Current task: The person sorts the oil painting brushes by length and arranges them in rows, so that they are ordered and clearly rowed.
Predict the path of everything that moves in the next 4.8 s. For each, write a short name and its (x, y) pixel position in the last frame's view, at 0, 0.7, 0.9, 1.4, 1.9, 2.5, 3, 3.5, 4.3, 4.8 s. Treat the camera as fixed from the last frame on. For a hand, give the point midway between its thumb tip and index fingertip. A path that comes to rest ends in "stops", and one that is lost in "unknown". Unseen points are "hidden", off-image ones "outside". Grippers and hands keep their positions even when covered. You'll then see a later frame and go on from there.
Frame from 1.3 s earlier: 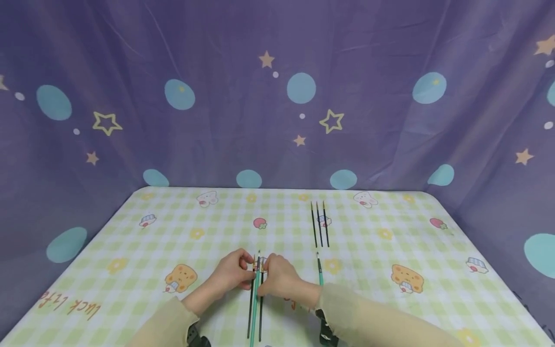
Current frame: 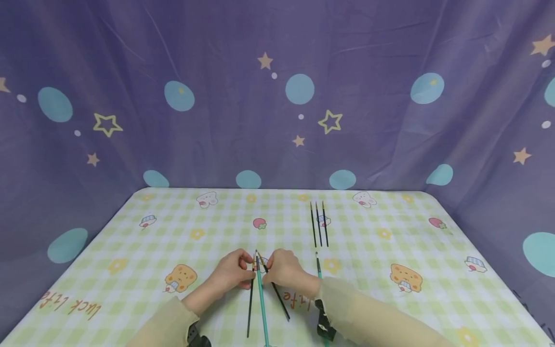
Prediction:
short black paintbrush: (275, 286) (288, 264) (297, 252) (318, 236) (329, 226) stops
right hand: (261, 276) (274, 252) (285, 241) (308, 223) (321, 216) (325, 214) (326, 215) (315, 217) (270, 265) (255, 283)

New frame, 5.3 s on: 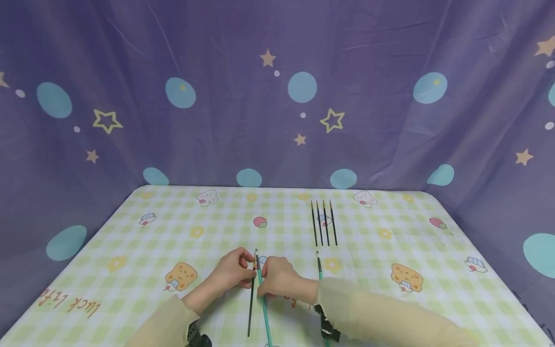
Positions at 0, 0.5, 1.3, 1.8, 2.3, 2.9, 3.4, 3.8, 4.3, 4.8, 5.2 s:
long teal paintbrush: (264, 301) (266, 300) (292, 294) (320, 293) (334, 299) stops
short black paintbrush: (251, 296) (251, 296) (251, 296) (251, 296) (251, 296) (256, 295) (249, 293) (263, 274) (290, 246) (300, 228) (304, 220)
left hand: (249, 267) (249, 267) (249, 268) (250, 268) (254, 268) (252, 274) (251, 270) (264, 251) (286, 226) (294, 211) (296, 205)
right hand: (255, 287) (256, 286) (281, 279) (309, 276) (325, 283) stops

